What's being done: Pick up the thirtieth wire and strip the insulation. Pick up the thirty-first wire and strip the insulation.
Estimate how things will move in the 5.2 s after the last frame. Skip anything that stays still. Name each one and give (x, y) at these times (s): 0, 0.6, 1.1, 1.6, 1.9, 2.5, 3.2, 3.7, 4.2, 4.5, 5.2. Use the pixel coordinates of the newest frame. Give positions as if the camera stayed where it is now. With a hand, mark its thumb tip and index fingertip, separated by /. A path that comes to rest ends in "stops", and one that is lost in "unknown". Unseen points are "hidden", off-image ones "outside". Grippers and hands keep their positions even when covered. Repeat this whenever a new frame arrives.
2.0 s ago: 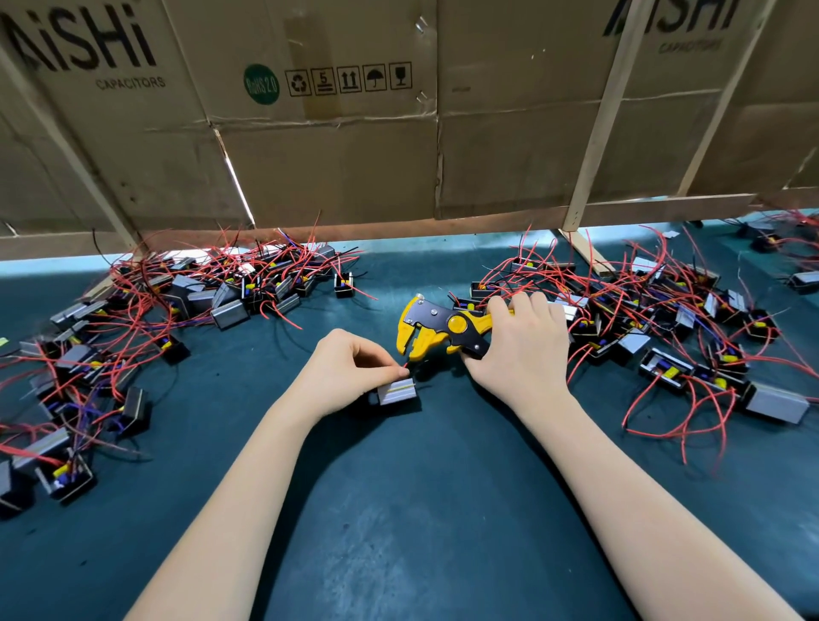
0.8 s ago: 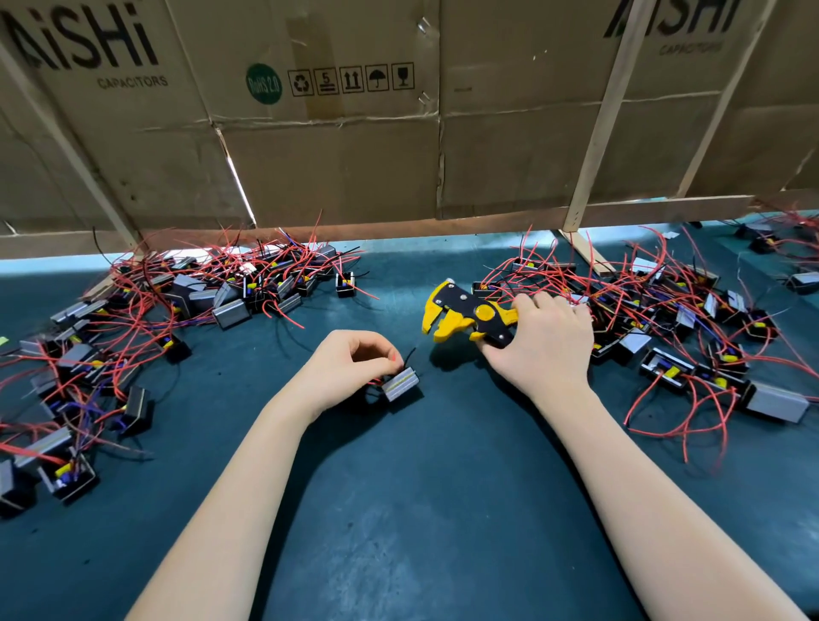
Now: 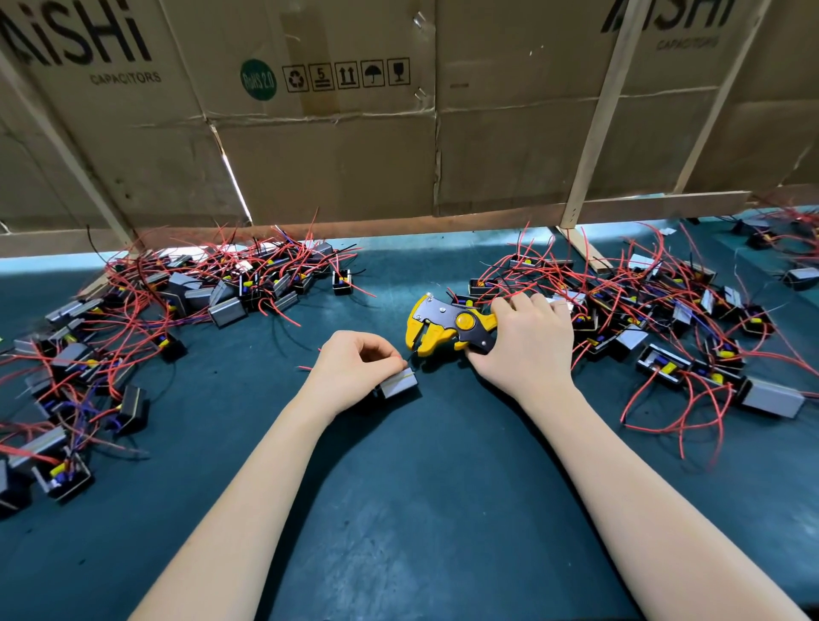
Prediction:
yellow and black wire stripper: (463, 324) (461, 318) (507, 275) (475, 296) (485, 288) (491, 285) (496, 283) (491, 287) (484, 293) (482, 296) (488, 309)
small gray wired module: (398, 383) (398, 382) (462, 306) (462, 306) (462, 306) (462, 306) (462, 306) hidden hidden hidden hidden
small gray wired module: (285, 300) (285, 300) (285, 300) (266, 309) (396, 327) (413, 374) (385, 343) (366, 347) stops
left hand: (400, 362)/(400, 372) (396, 361)/(397, 369) (363, 318)/(358, 279) (280, 294)/(290, 291) (322, 286)/(346, 321) (399, 372)/(405, 368) (385, 347)/(399, 332) (387, 338)/(394, 335) (393, 344)/(398, 341) (393, 343)/(395, 344) (392, 343)/(396, 348)
right hand: (471, 346)/(502, 326) (459, 341)/(498, 323) (483, 288)/(522, 311) (461, 306)/(494, 311) (471, 301)/(504, 311) (474, 295)/(512, 312) (476, 293)/(512, 313) (473, 298)/(511, 315) (464, 307)/(502, 314) (466, 308)/(505, 317) (482, 330)/(522, 321)

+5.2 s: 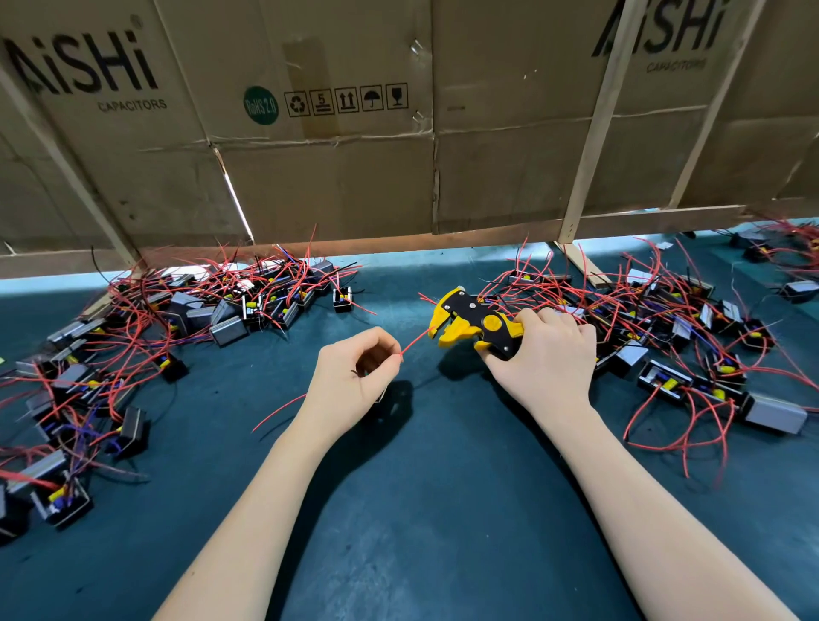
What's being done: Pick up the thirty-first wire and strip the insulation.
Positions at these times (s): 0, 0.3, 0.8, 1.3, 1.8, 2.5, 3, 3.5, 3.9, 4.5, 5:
yellow and black wire stripper: (488, 325) (489, 323) (491, 323) (503, 317) (503, 308) (487, 324) (486, 325) (489, 323) (500, 309) (494, 304) (528, 297)
small gray wired module: (369, 371) (372, 372) (376, 373) (391, 411) (391, 410) (390, 409) (391, 411) (393, 410) (388, 400) (479, 370) (479, 370)
left hand: (393, 362)/(396, 367) (399, 365)/(401, 371) (401, 370)/(402, 375) (389, 411)/(390, 395) (410, 381)/(409, 396) (406, 375)/(406, 392) (403, 376)/(403, 394) (403, 376)/(403, 394) (391, 362)/(394, 370) (247, 356)/(210, 318) (263, 350)/(231, 324)
right hand: (482, 347)/(522, 337) (483, 343)/(522, 342) (480, 337)/(523, 353) (491, 335)/(533, 337) (493, 329)/(529, 327) (488, 346)/(521, 328) (483, 346)/(515, 332) (478, 340)/(520, 349) (489, 329)/(526, 329) (466, 326)/(494, 337) (495, 304)/(505, 331)

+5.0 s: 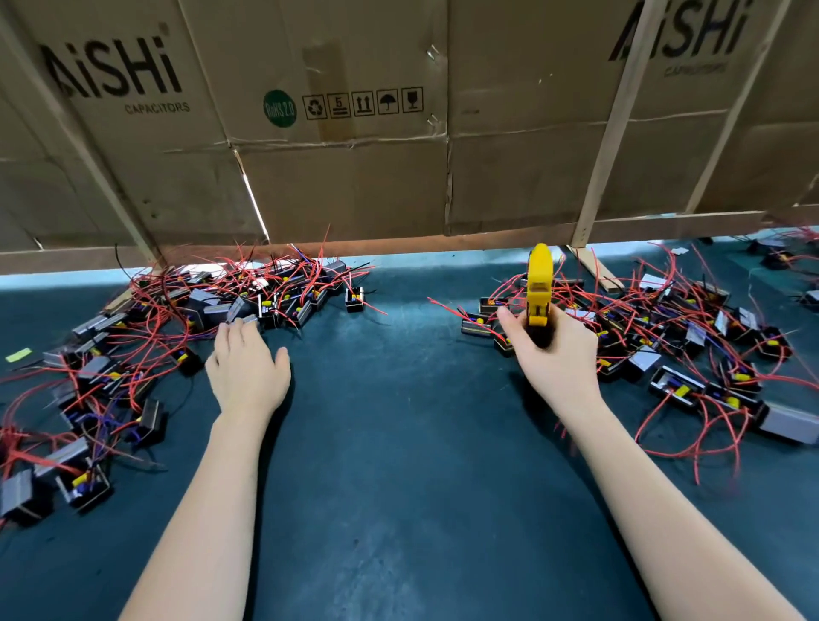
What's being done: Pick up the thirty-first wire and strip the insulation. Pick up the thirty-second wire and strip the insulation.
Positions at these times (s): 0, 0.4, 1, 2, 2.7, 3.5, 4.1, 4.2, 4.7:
yellow and black wire stripper: (539, 300) (519, 311) (489, 330) (478, 333) (479, 329) (499, 316) (512, 312) stops
small gray wired module: (245, 325) (244, 326) (249, 328) (326, 306) (393, 321) (384, 366) (399, 365) (380, 366) (248, 345)
left hand: (276, 348)/(246, 321) (258, 352)/(238, 331) (257, 351)/(233, 329) (328, 315)/(325, 298) (381, 319)/(384, 306) (406, 367)/(388, 369) (422, 371)/(411, 329) (376, 371)/(393, 344) (358, 359)/(379, 330)
right hand: (506, 306)/(516, 334) (487, 311)/(483, 346) (458, 342)/(459, 369) (449, 356)/(434, 366) (453, 354)/(439, 371) (476, 321)/(454, 363) (482, 320)/(463, 362) (480, 321)/(464, 361) (471, 331)/(462, 361)

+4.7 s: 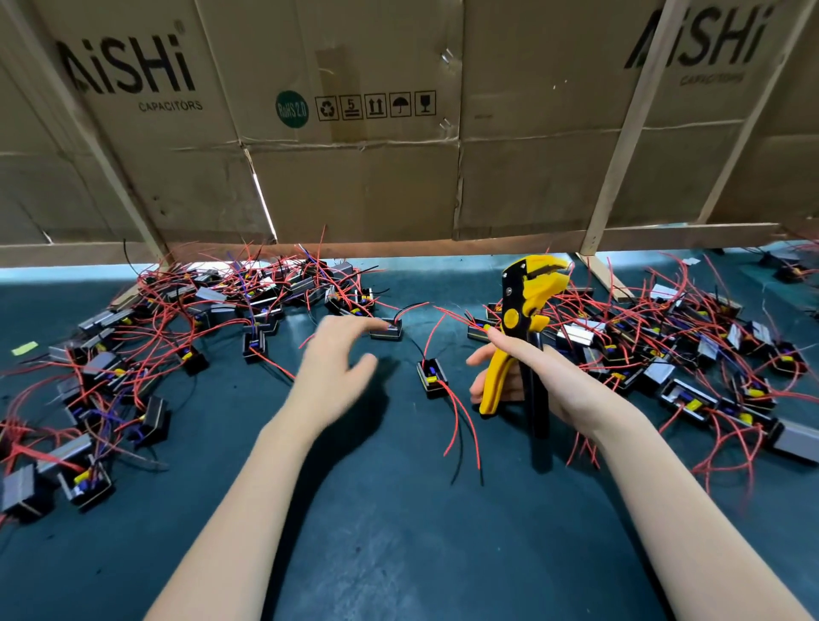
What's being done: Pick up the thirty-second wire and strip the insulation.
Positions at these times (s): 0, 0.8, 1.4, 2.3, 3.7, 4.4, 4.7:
yellow and black wire stripper: (521, 320) (512, 315) (518, 325) (511, 329) (497, 330) (516, 312) (533, 299)
small gray wired module: (433, 378) (401, 384) (413, 397) (417, 401) (412, 404) (404, 402) (505, 376)
left hand: (364, 362)/(386, 333) (423, 371)/(419, 369) (422, 362)/(418, 377) (418, 366)/(424, 372) (431, 366)/(421, 394) (411, 357)/(415, 372) (381, 343)/(381, 293)
right hand: (481, 338)/(470, 367) (507, 343)/(547, 331) (533, 358)/(572, 339) (513, 352)/(555, 345) (492, 354)/(534, 337) (510, 335)/(553, 324) (519, 320)/(558, 313)

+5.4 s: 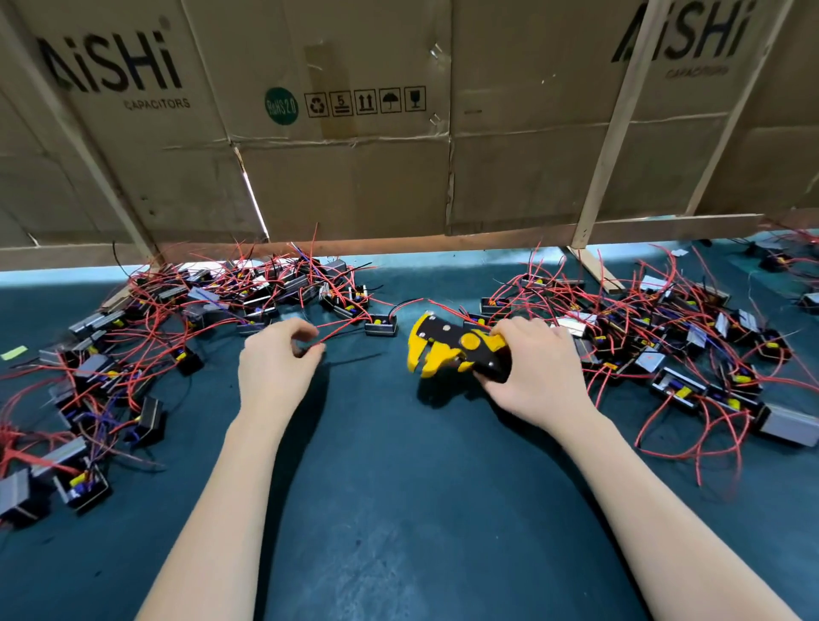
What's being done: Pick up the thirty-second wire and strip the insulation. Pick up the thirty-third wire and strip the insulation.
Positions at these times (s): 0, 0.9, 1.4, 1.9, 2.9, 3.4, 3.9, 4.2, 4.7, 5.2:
yellow and black wire stripper: (467, 346) (509, 307) (504, 313) (500, 314) (517, 311) (516, 311) (504, 320) stops
small gray wired module: (294, 346) (379, 378) (388, 393) (380, 376) (390, 405) (396, 415) (390, 388) stops
left hand: (318, 346)/(317, 335) (388, 347)/(393, 349) (414, 361)/(413, 372) (414, 373)/(411, 384) (420, 402)/(414, 407) (418, 418)/(411, 417) (407, 358)/(403, 363) (406, 359)/(401, 364) (408, 361)/(403, 366) (404, 357)/(402, 359)
right hand: (476, 372)/(497, 345) (502, 332)/(542, 325) (499, 337)/(539, 329) (500, 338)/(538, 328) (510, 333)/(550, 329) (508, 334)/(546, 329) (506, 344)/(537, 330) stops

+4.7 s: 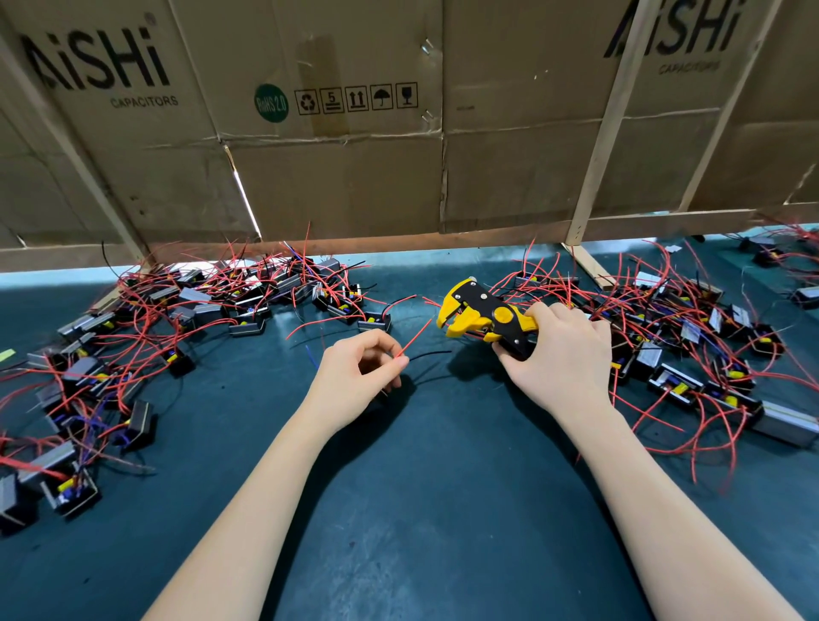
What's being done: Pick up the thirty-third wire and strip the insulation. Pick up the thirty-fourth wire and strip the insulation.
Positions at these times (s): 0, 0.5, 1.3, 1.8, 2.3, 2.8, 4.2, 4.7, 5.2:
yellow and black wire stripper: (498, 319) (500, 318) (511, 315) (496, 320) (505, 311) (516, 296) (466, 344) (469, 337) (464, 338)
small gray wired module: (381, 388) (380, 389) (378, 398) (378, 405) (380, 406) (469, 378) hidden hidden hidden
left hand: (401, 360)/(397, 366) (397, 357)/(395, 359) (396, 352)/(393, 357) (397, 354)/(396, 358) (405, 356)/(392, 357) (380, 338)/(372, 295) (393, 365)/(397, 359) (397, 368)/(401, 338) (393, 364)/(392, 351)
right hand: (499, 343)/(531, 329) (503, 343)/(532, 330) (515, 341)/(548, 326) (502, 343)/(532, 336) (504, 335)/(542, 324) (506, 319)/(542, 309) (458, 375)/(483, 361) (459, 361)/(488, 348) (457, 366)/(484, 346)

